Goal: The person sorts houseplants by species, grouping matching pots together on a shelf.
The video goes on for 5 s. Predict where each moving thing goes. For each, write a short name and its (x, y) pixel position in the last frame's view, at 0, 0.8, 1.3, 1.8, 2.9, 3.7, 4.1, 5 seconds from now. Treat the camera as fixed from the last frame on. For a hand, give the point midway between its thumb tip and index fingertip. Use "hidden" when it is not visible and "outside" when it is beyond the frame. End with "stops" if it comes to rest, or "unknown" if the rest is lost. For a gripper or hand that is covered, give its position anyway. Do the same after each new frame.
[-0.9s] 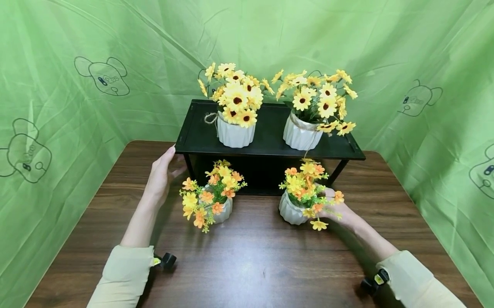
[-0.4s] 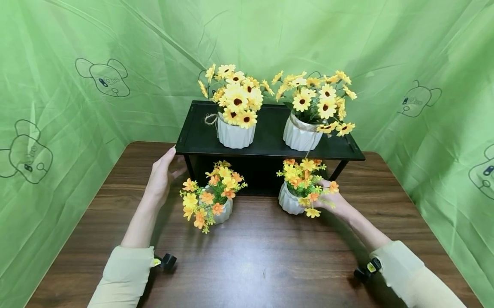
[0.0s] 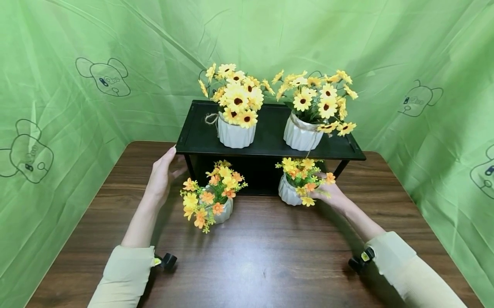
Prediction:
white pot with orange and yellow flowers: (298, 182) (295, 175) stops
right hand: (308, 196) (303, 174) (300, 171) (299, 171) (303, 169) (300, 176) (309, 179) (295, 197)

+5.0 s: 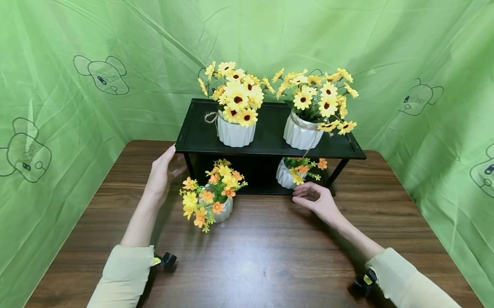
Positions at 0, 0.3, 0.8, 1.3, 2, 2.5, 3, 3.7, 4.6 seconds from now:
white pot with orange and yellow flowers: (215, 197) (215, 197) (215, 197) (215, 197) (214, 197) (214, 198) (214, 197) (227, 185) (233, 173)
right hand: (295, 196) (280, 200) (259, 202) (239, 200) (219, 204) (217, 205) (217, 197) (227, 189) (236, 176)

